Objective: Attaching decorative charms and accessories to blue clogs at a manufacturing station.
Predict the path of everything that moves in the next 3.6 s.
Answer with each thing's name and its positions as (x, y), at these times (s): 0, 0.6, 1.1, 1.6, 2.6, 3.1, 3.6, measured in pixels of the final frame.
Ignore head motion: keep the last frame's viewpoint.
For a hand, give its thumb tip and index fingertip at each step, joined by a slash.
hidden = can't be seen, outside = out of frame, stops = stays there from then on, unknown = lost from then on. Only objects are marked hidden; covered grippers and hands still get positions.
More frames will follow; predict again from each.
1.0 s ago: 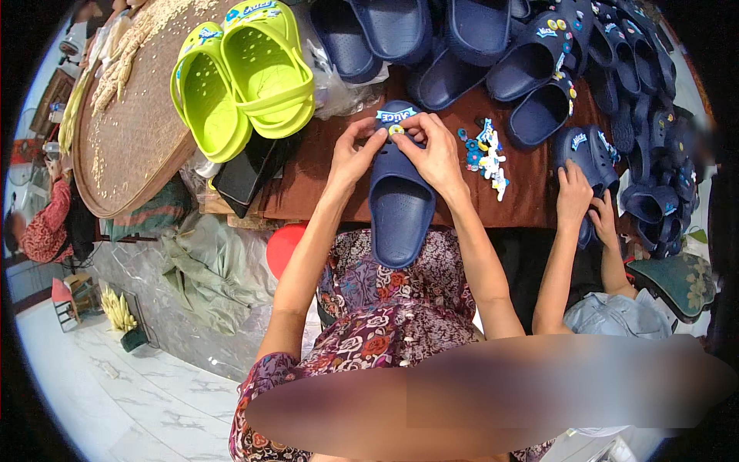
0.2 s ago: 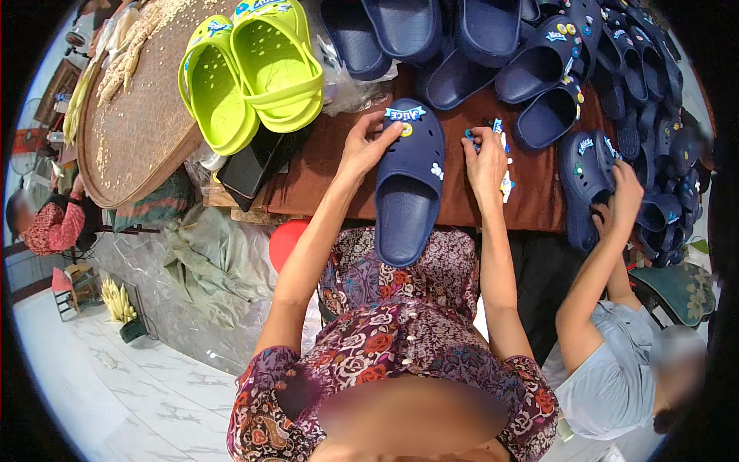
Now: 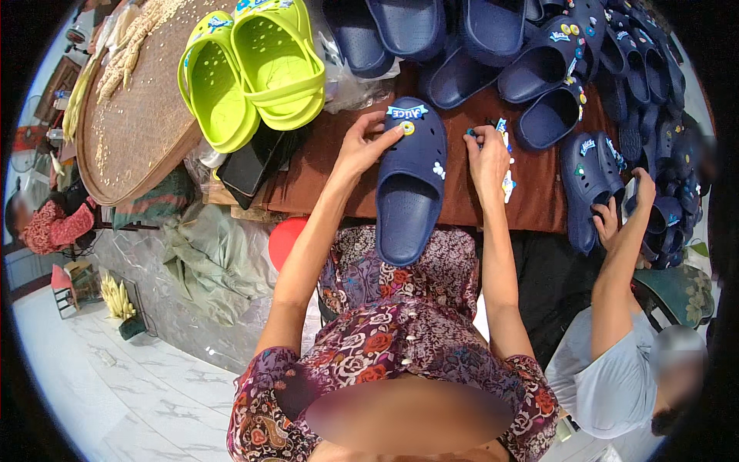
small round blue and pink charm: (470, 133) (434, 137) (405, 130) (407, 136) (407, 137) (392, 137) (392, 137)
left hand: (401, 128)/(384, 116) (394, 129)/(383, 116) (398, 131)/(399, 128) (400, 130)/(397, 132) (402, 133)/(398, 132) (378, 147)/(380, 137) (375, 153)/(379, 144)
right hand: (469, 137)/(478, 132) (440, 135)/(440, 131) (408, 132)/(411, 127) (424, 144)/(424, 138) (417, 145)/(417, 137) (417, 164)/(419, 152) (485, 130)/(490, 118)

